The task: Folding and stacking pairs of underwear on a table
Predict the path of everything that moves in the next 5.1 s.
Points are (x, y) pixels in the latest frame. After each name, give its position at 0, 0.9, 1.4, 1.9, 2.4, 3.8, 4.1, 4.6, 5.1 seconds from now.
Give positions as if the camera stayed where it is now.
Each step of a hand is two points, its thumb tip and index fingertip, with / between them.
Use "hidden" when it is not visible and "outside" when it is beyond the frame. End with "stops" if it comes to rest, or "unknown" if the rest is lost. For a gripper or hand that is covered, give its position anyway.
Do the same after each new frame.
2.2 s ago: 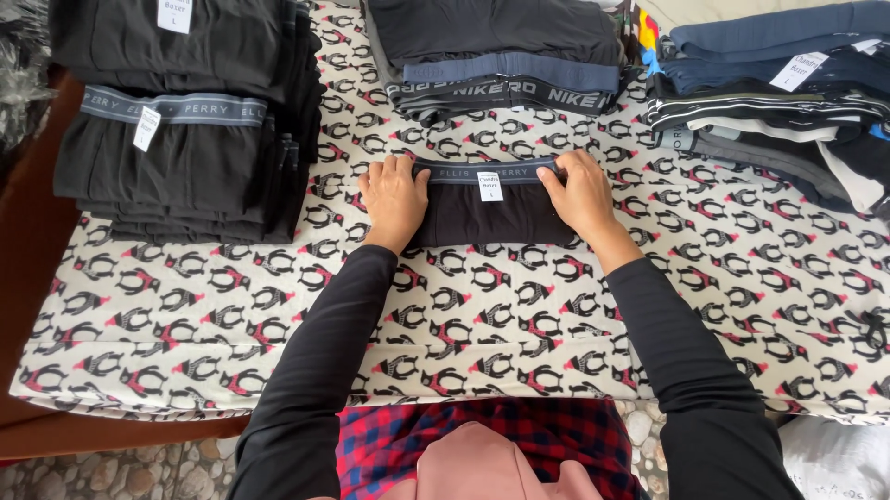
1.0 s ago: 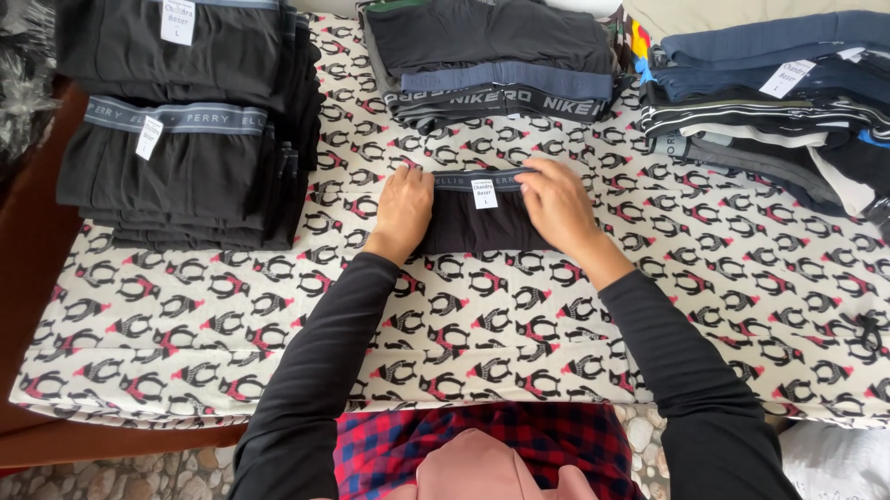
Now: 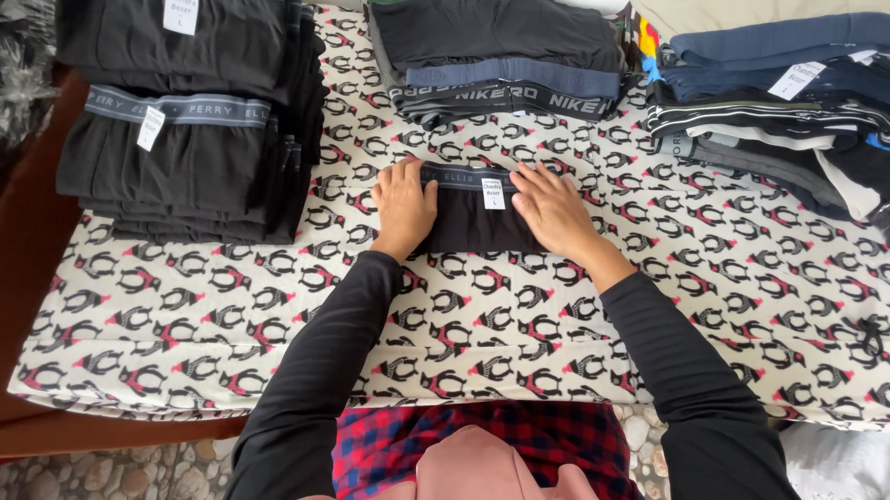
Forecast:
left hand: (438, 184)/(423, 164) (426, 176)/(414, 163) (429, 176)/(414, 161) (453, 185)/(447, 167) (482, 225)/(466, 180) (484, 225)/(476, 184) (483, 222)/(475, 184) (420, 187)/(403, 193) (414, 187)/(395, 191)
right hand: (515, 197)/(509, 173) (537, 170)/(560, 139) (546, 167)/(557, 148) (522, 182)/(522, 168) (500, 203)/(487, 197) (532, 168)/(530, 153) (499, 202)/(508, 170) stops

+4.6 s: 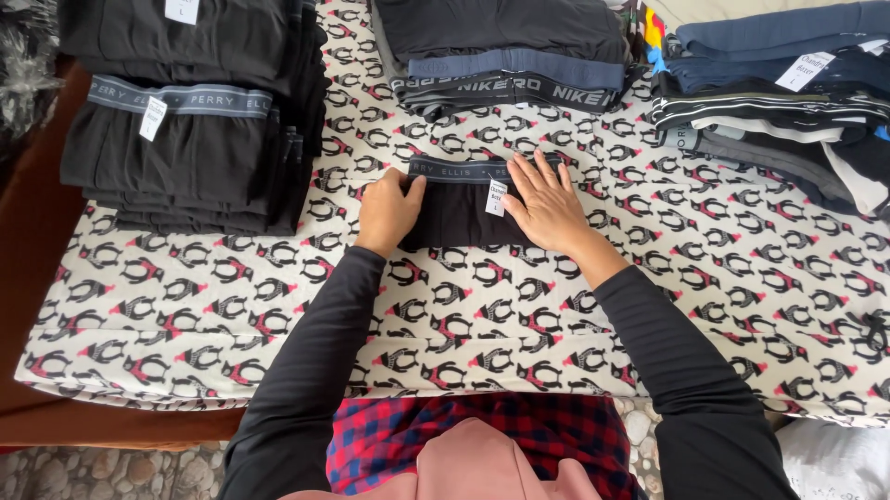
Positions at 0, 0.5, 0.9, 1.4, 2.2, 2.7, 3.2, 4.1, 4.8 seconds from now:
left hand: (424, 180)/(407, 187) (419, 181)/(399, 185) (424, 165)/(414, 159) (416, 167)/(408, 163) (492, 220)/(491, 184) (493, 217)/(481, 173) (420, 183)/(403, 157) (411, 194)/(394, 199) (415, 188)/(404, 191)
right hand: (503, 197)/(511, 165) (502, 199)/(511, 167) (502, 199)/(511, 168) (501, 199)/(508, 167) (521, 180)/(525, 154) (540, 168)/(540, 148) (542, 176)/(545, 150) (553, 191)/(570, 193) (548, 187)/(562, 179)

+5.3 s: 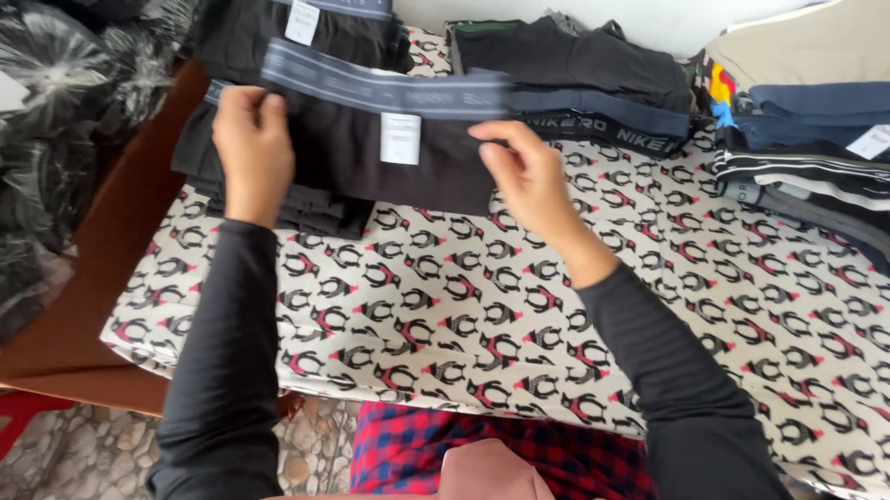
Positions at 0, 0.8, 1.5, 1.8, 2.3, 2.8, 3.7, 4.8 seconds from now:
black Perry Ellis boxer briefs with white tag: (382, 142) (276, 108) (286, 97) (292, 98) (295, 100) (302, 123) stops
dark boxer briefs with plain blue waistband: (584, 72) (584, 72) (584, 72) (584, 72) (584, 72) (584, 72) (568, 76) (556, 116)
left hand: (273, 102)/(267, 101) (187, 94)/(175, 88) (278, 91)/(242, 78) (279, 90)/(243, 77) (277, 88)/(240, 74) (283, 63)/(231, 22) (493, 119)/(498, 97) (449, 157)/(459, 158)
right hand: (486, 154)/(475, 137) (340, 142)/(334, 118) (326, 148)/(322, 116) (326, 146)/(323, 116) (334, 157)/(327, 118) (398, 170)/(393, 130) (648, 147)/(648, 112) (660, 187)/(637, 176)

